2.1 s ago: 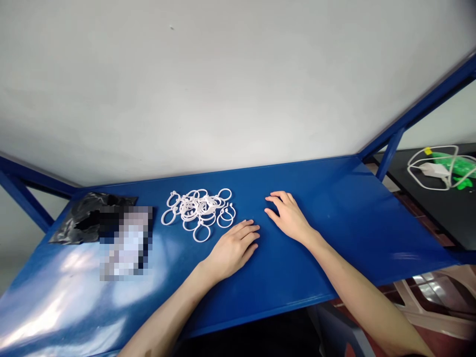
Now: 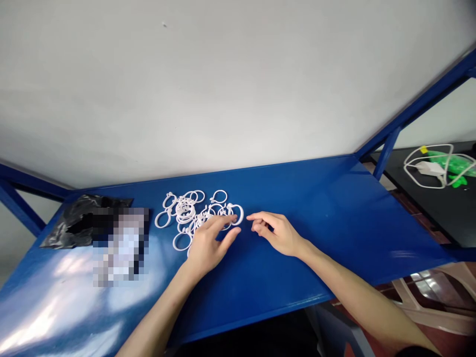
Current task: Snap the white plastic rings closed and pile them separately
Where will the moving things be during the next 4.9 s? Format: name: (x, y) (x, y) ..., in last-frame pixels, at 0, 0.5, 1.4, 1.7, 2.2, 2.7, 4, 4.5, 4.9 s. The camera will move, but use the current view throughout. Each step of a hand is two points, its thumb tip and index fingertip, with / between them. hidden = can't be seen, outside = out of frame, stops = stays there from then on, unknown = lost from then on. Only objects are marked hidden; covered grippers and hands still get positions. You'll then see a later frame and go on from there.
white plastic ring: (236, 214) (247, 227) (248, 232) (248, 233) (249, 233) (286, 202) (294, 198) stops
left hand: (236, 226)/(237, 219) (244, 235)/(246, 235) (243, 231)/(245, 230) (243, 232)/(245, 231) (244, 234)/(246, 231) (213, 215)/(213, 215) (239, 228)/(241, 218) (244, 228)/(247, 228) (244, 230)/(248, 230)
right hand: (253, 226)/(247, 221) (254, 227)/(248, 223) (251, 230)/(246, 230) (251, 232)/(245, 231) (250, 232)/(244, 233) (285, 195)/(285, 197) (252, 229)/(246, 224) (252, 228)/(252, 231) (251, 231)/(249, 236)

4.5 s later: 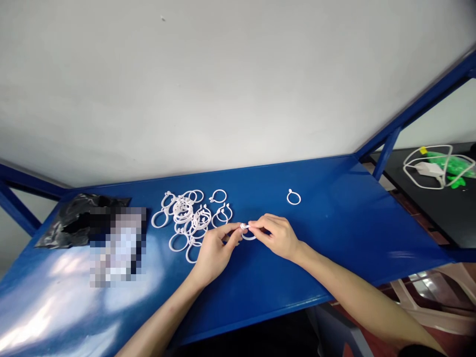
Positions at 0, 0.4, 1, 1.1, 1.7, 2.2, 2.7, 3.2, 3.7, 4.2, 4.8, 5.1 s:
white plastic ring: (248, 232) (248, 234) (293, 190) (293, 190) (301, 190) stops
white plastic ring: (219, 196) (219, 196) (219, 196) (219, 196) (241, 205) (257, 227) (255, 227) (264, 213) (286, 191) stops
white plastic ring: hidden hidden hidden hidden hidden hidden hidden hidden hidden (224, 216) (251, 228) (251, 232)
left hand: (243, 228)/(246, 228) (244, 229)/(248, 230) (220, 208)/(218, 201) (218, 205)/(216, 198) (234, 207)/(237, 205) (247, 221)/(246, 217) (250, 222)/(250, 224) (238, 218)/(237, 211) (221, 211)/(218, 213) (225, 214)/(224, 215) (250, 224)/(247, 223) (248, 227)/(248, 230)
right hand: (251, 228)/(251, 231) (251, 230)/(248, 235) (296, 183)/(294, 183) (295, 185)/(293, 185) (270, 204)/(262, 202) (259, 222)/(256, 221) (256, 223)/(252, 224) (267, 208)/(261, 208) (295, 184)/(295, 179) (262, 211)/(257, 206) (256, 226)/(249, 227) (255, 234)/(246, 234)

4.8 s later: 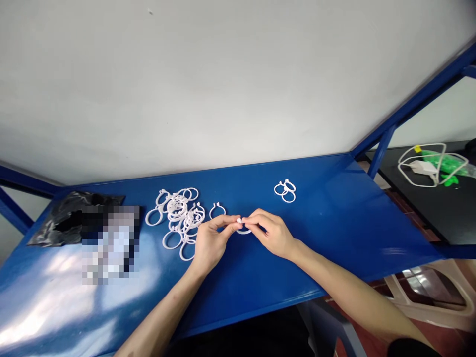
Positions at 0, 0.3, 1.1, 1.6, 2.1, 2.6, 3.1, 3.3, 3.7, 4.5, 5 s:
white plastic ring: (243, 226) (243, 229) (288, 187) (288, 188) (288, 188) (288, 188) (288, 188) (288, 188) (288, 188) hidden hidden
white plastic ring: (217, 211) (217, 211) (221, 212) (238, 222) (243, 224) (243, 228) (243, 231) (242, 230) (242, 227) (281, 179) (281, 179)
left hand: (242, 222)/(240, 220) (241, 225)/(241, 228) (225, 217)/(223, 220) (246, 230)/(247, 233) (238, 219)/(240, 218) (235, 225)/(239, 228) (232, 225)/(239, 229) (234, 225)/(239, 230) (235, 223)/(240, 226) (204, 212)/(206, 210) (210, 207)/(208, 207)
right hand: (249, 224)/(242, 225) (247, 231)/(238, 232) (290, 181)/(291, 178) (245, 221)/(240, 216) (248, 220)/(242, 220) (246, 230)/(238, 231) (246, 231)/(243, 237) (246, 231)/(244, 237) (244, 229)/(239, 233) (297, 177)/(294, 176) (262, 200)/(256, 198)

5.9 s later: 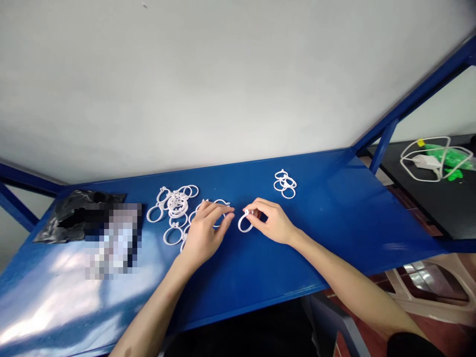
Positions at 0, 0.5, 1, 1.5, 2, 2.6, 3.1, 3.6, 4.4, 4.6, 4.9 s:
white plastic ring: (245, 222) (247, 226) (240, 221) (242, 225) (275, 189) (298, 179) stops
white plastic ring: (221, 206) (221, 206) (221, 206) (221, 206) (221, 207) (224, 201) (236, 211) (242, 217) (246, 215) (245, 221) (244, 225)
left hand: (232, 214)/(234, 212) (244, 220)/(245, 212) (237, 216)/(237, 213) (239, 219)/(241, 224) (230, 212)/(228, 205) (225, 210)/(228, 210) (233, 215)/(235, 209) (234, 215)/(238, 213) (234, 213)/(236, 206) (241, 218)/(243, 218) (235, 220)/(241, 223)
right hand: (248, 215)/(244, 214) (245, 219)/(244, 220) (242, 221)/(243, 215) (246, 223)/(241, 226) (277, 183)/(273, 182) (300, 175)/(297, 176) (301, 179)/(295, 177) (248, 219)/(242, 210) (252, 211)/(247, 207) (250, 215)/(246, 214) (247, 222)/(242, 225)

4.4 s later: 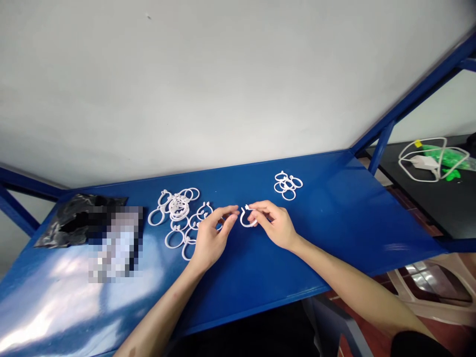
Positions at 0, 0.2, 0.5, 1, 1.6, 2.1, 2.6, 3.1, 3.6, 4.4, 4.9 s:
white plastic ring: (248, 217) (247, 223) (245, 227) (288, 182) (298, 181) (297, 183) (296, 185) (296, 185) (296, 185) hidden hidden
white plastic ring: hidden hidden hidden hidden (215, 217) (228, 218) (237, 220) (240, 225) (252, 211) (287, 197) (288, 197)
white plastic ring: hidden hidden hidden hidden hidden hidden hidden hidden hidden (214, 215) (240, 223)
left hand: (236, 215)/(238, 209) (242, 220)/(244, 220) (237, 222)/(242, 225) (223, 212)/(217, 203) (219, 212)/(218, 210) (228, 211)/(229, 204) (235, 213)/(234, 212) (238, 220)/(239, 222) (233, 216)/(234, 212) (211, 209)/(213, 205) (235, 218)/(237, 212)
right hand: (253, 213)/(248, 209) (251, 217)/(247, 216) (249, 224)/(243, 227) (288, 178)/(284, 178) (301, 175)/(296, 175) (297, 177)/(295, 175) (250, 219)/(245, 209) (245, 226)/(238, 224) (255, 207)/(250, 204) (289, 188)/(286, 186) (243, 227)/(239, 220)

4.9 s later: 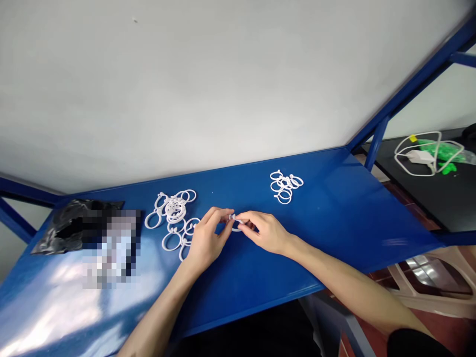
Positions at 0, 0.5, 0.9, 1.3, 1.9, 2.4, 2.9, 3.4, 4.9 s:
white plastic ring: (236, 223) (238, 224) (239, 227) (259, 207) (274, 194) stops
white plastic ring: (193, 227) (193, 227) (193, 227) (196, 226) (201, 224) (227, 224) (240, 218) (241, 224) (267, 186)
left hand: (231, 219)/(233, 213) (232, 220)/(237, 221) (232, 224)/(237, 226) (207, 219)/(215, 208) (206, 214)/(209, 212) (226, 210)/(225, 209) (235, 215)/(236, 211) (237, 221)/(237, 222) (188, 204)/(182, 196)
right hand: (239, 227)/(235, 220) (242, 226)/(235, 226) (242, 230)/(234, 229) (258, 201)/(253, 202) (274, 186)/(271, 183) (232, 247)/(237, 224) (244, 215)/(241, 214) (244, 221)/(234, 222) (271, 186)/(270, 185)

